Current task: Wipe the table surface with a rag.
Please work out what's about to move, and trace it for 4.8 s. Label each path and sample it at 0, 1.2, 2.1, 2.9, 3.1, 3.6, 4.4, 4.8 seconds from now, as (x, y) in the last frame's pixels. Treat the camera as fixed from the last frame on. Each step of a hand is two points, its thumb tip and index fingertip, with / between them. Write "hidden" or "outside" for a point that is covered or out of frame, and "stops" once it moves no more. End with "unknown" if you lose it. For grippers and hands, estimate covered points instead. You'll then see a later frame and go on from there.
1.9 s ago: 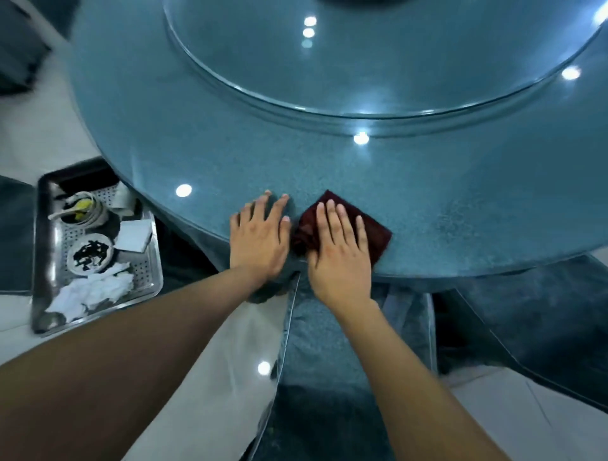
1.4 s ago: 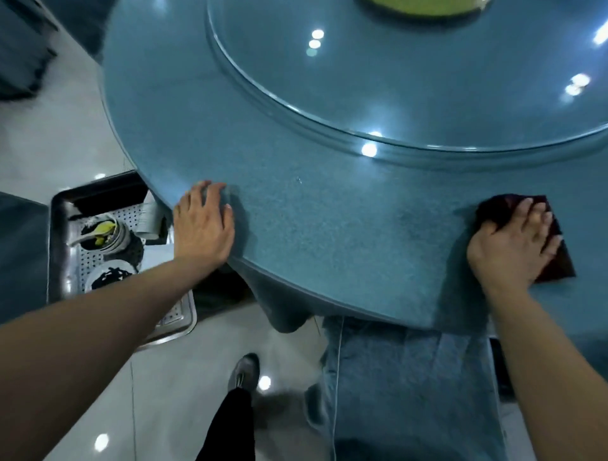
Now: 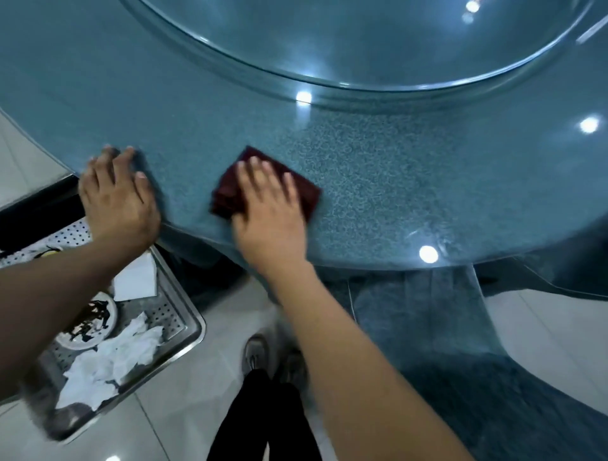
dark red rag: (265, 190) (162, 72) (24, 42) (53, 91) (169, 185) (128, 131) (197, 191) (169, 272)
left hand: (138, 174)/(127, 152) (18, 145)/(14, 115) (16, 149)/outside outside outside/(7, 116) (44, 158)/(52, 125) (48, 203)/(47, 167) (26, 317)/(48, 286)
right hand: (240, 215)/(250, 165) (108, 76)/(126, 39) outside (1, 113)/outside (109, 205)/(110, 154) (60, 141)/(73, 100) (132, 218)/(143, 167) (131, 291)/(114, 253)

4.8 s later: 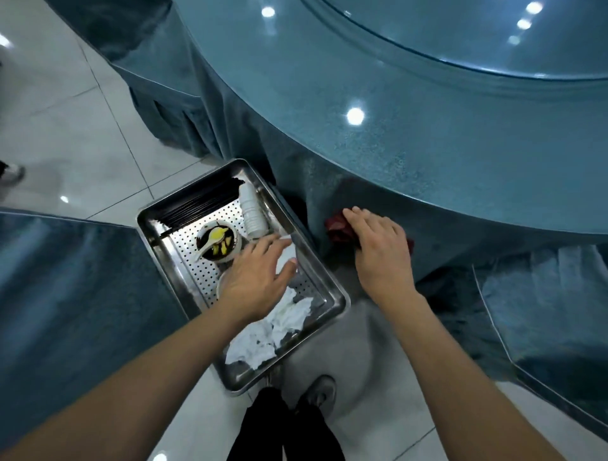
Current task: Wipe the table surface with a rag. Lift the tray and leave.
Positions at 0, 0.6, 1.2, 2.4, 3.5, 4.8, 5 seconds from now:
dark red rag: (366, 236) (198, 321) (160, 319) (279, 280) (289, 273) (212, 146) (150, 80)
perforated steel tray with dirty dishes: (242, 271) (242, 271) (242, 271) (242, 271) (243, 267) (97, 175) (37, 130)
left hand: (294, 256)/(290, 237) (164, 317)/(167, 323) (100, 304)/(109, 302) (183, 212)/(192, 210) (182, 196)/(191, 180) outside outside
right hand: (366, 242)/(350, 211) (171, 366)/(176, 322) (165, 325)/(186, 304) (271, 286)/(280, 284) (297, 345)/(306, 346) (262, 256)/(263, 253) (220, 172)/(231, 174)

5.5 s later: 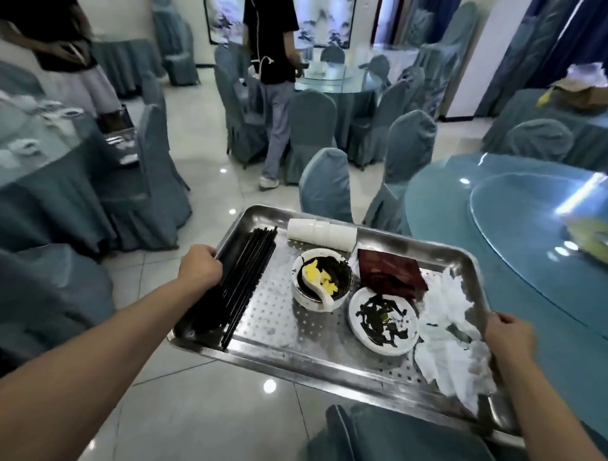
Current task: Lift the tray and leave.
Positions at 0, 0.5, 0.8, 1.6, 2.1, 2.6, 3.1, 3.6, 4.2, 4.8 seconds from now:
dark red rag: (390, 274) (249, 226) (181, 227) outside outside outside outside hidden hidden hidden
perforated steel tray with dirty dishes: (344, 316) (217, 271) (158, 276) outside outside outside hidden hidden hidden hidden
left hand: (211, 265)/(219, 257) (47, 292)/(64, 284) outside outside unknown
right hand: (489, 320)/(481, 324) (331, 231)/(332, 234) (266, 217)/(267, 220) (63, 251)/(70, 255) outside outside outside outside unknown

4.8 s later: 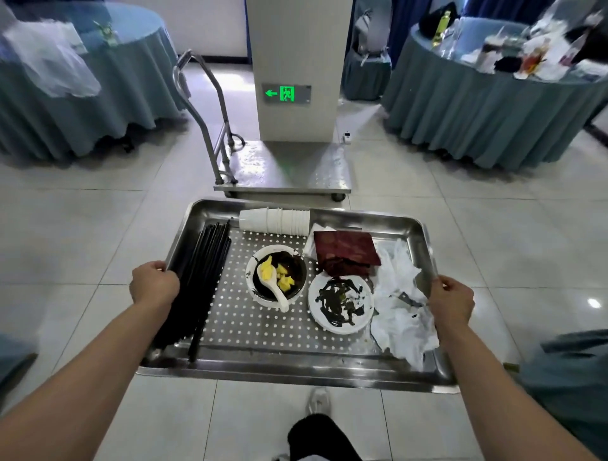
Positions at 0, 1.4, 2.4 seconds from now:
dark red rag: (346, 252) (314, 78) (304, 136)
perforated steel tray with dirty dishes: (302, 291) (298, 95) (293, 146)
left hand: (166, 279)/(165, 267) (237, 89)/(234, 89) (258, 142)/(257, 145)
right hand: (438, 279)/(433, 278) (356, 89)/(356, 92) (333, 143)/(334, 148)

